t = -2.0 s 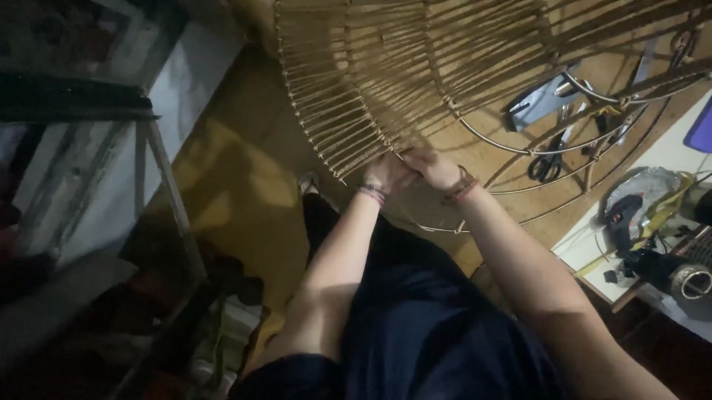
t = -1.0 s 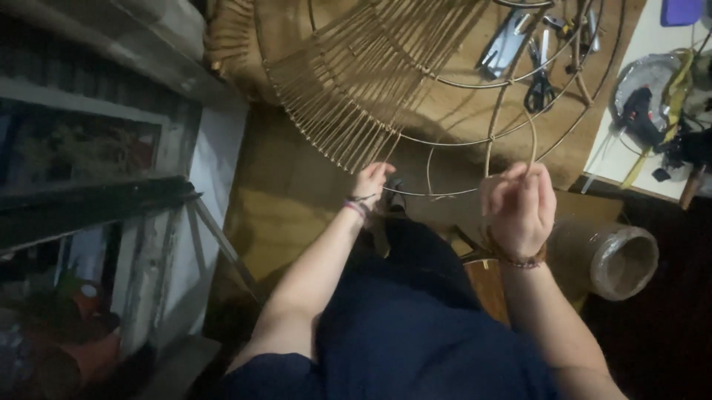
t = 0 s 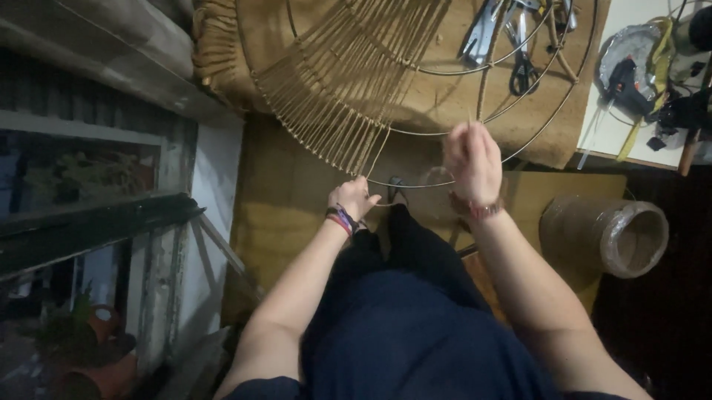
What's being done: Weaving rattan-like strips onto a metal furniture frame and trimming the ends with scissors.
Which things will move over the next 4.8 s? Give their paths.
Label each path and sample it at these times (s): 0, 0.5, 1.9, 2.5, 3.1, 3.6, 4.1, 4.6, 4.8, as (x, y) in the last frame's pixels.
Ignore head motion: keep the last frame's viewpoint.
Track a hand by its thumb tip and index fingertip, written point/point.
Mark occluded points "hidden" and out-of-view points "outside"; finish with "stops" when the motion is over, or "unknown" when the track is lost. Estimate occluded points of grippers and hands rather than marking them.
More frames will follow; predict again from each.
long tan rattan-like weaving strip: (428, 183) (380, 201) (396, 224) (381, 203) (412, 238) (389, 233) (385, 244) (386, 227) (378, 228)
left hand: (378, 199)/(362, 194) (384, 195)/(369, 195) (368, 183)/(371, 186) (363, 175)/(363, 175) (369, 179)/(378, 183) (369, 198)/(380, 218) (368, 205)/(375, 227) (373, 212)/(363, 228) (364, 213)/(362, 217)
right hand: (477, 123)/(451, 142) (457, 122)/(441, 132) (417, 197)/(420, 176) (363, 168)/(362, 173) (429, 223)/(423, 225) (402, 240)/(408, 242) (400, 251)/(405, 254) (393, 216)/(381, 215) (401, 203)/(390, 208)

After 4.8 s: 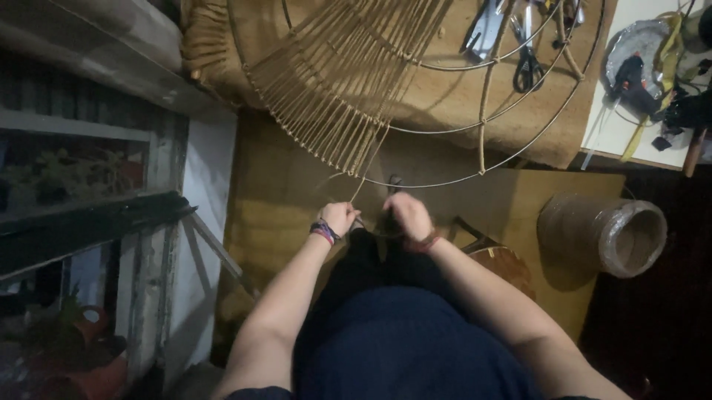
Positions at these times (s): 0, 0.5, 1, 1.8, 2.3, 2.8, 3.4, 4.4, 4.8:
long tan rattan-like weaving strip: (373, 226) (383, 217) (401, 221) (372, 172) (433, 223) (380, 247) (390, 216) (403, 131) (405, 148)
left hand: (358, 211)/(356, 214) (351, 201)/(360, 205) (362, 183)/(369, 175) (382, 230)/(375, 227) (387, 134)/(398, 126) (378, 164)/(397, 190) (379, 173)/(389, 195) (403, 163)/(401, 135) (419, 161)/(410, 141)
right hand: (397, 201)/(386, 205) (391, 192)/(383, 193) (383, 128)/(383, 124) (391, 128)/(397, 127) (456, 237)/(467, 241) (407, 206)/(409, 221) (403, 219)/(404, 219) (421, 134)/(423, 137) (406, 118)/(400, 111)

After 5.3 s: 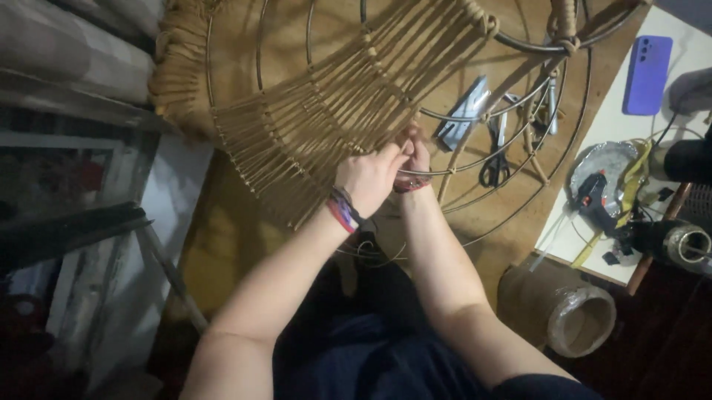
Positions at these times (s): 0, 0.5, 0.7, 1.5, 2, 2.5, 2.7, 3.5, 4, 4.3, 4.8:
long tan rattan-like weaving strip: (384, 239) (386, 203) (397, 248) (381, 257) (369, 251) (386, 283) (382, 292) (382, 239) (347, 242) (345, 288) (387, 223)
left hand: (403, 159)/(393, 158) (361, 214)/(359, 223) (351, 247)/(347, 256) (344, 238)/(340, 226) (355, 232)/(352, 234) (356, 210)/(356, 205) (353, 208)/(358, 206) (362, 207)/(373, 207) (340, 228)/(349, 222) (329, 244)/(340, 246) (328, 249)/(338, 255)
right hand: (417, 130)/(409, 137) (425, 154)/(407, 162) (418, 159)/(407, 162) (411, 223)/(395, 214) (401, 230)/(386, 212) (391, 298)/(397, 304) (395, 258)/(395, 255) (391, 195)/(387, 197) (448, 304)/(443, 307) (335, 315)/(334, 314) (394, 229)/(405, 225)

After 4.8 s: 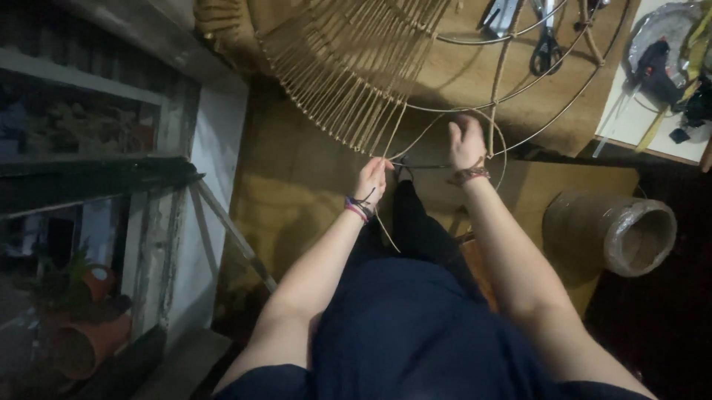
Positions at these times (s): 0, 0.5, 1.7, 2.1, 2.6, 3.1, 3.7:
long tan rattan-like weaving strip: (439, 120) (429, 239) (409, 226) (385, 203) (408, 145) (420, 222) (375, 227)
left hand: (382, 159)/(393, 164) (384, 157)/(394, 165) (379, 159)/(383, 158) (376, 163)/(377, 163) (357, 148)/(357, 143) (375, 166)/(384, 171) (376, 197)/(366, 202)
right hand: (448, 124)/(458, 120) (432, 150)/(436, 158) (418, 198)/(426, 194) (400, 157)/(402, 155) (402, 138)/(402, 141) (452, 181)/(441, 191) (413, 177)/(401, 172)

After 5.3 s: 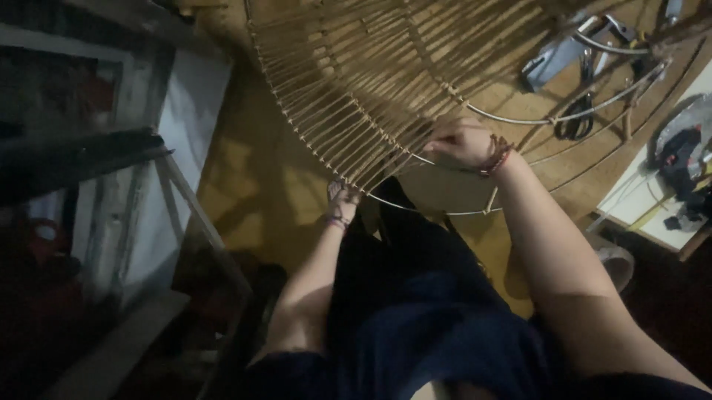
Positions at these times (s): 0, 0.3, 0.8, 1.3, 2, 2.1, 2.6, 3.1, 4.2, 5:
long tan rattan-like weaving strip: (389, 172) (400, 183) (427, 261) (415, 292) (405, 266) (405, 265) (381, 210) (337, 190) (441, 280) (408, 217)
left hand: (363, 185)/(351, 182) (382, 218)/(374, 221) (422, 143)/(434, 144) (380, 196)/(388, 197) (378, 189)/(380, 184) (378, 187)/(380, 185) (370, 167)/(370, 166) (270, 172)/(272, 181) (371, 187)/(380, 197) (323, 153)/(311, 154)
right hand: (422, 147)/(425, 146) (434, 150)/(439, 151) (438, 289)/(443, 292) (428, 279)/(441, 273) (414, 201)/(416, 198) (408, 194)/(407, 191) (390, 176)/(392, 173) (403, 193)/(401, 192) (464, 282)/(471, 289) (402, 147)/(402, 146)

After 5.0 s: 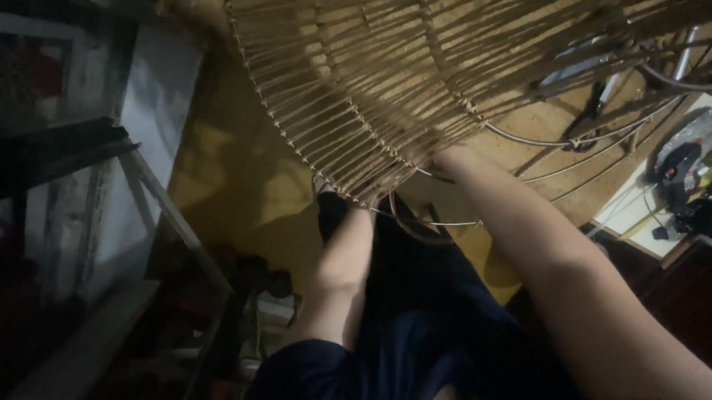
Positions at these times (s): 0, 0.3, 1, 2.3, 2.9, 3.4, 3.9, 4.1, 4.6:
long tan rattan-like weaving strip: (406, 226) (390, 234) (419, 268) (459, 138) (476, 141) (470, 188) (505, 188) (494, 141) (479, 167)
left hand: (314, 150)/(300, 152) (319, 168)/(311, 170) (412, 150)/(432, 164) (463, 189)/(453, 180) (532, 117)/(526, 117) (438, 209)/(430, 218) (435, 187)/(445, 145) (461, 151)/(455, 131) (467, 170)/(481, 121)
right hand: (404, 152)/(403, 150) (415, 156)/(417, 153) (436, 301)/(441, 299) (506, 62)/(506, 86) (484, 131)/(473, 114) (515, 103)/(501, 109) (522, 104)/(504, 131) (529, 113)/(521, 131) (509, 74)/(500, 78)

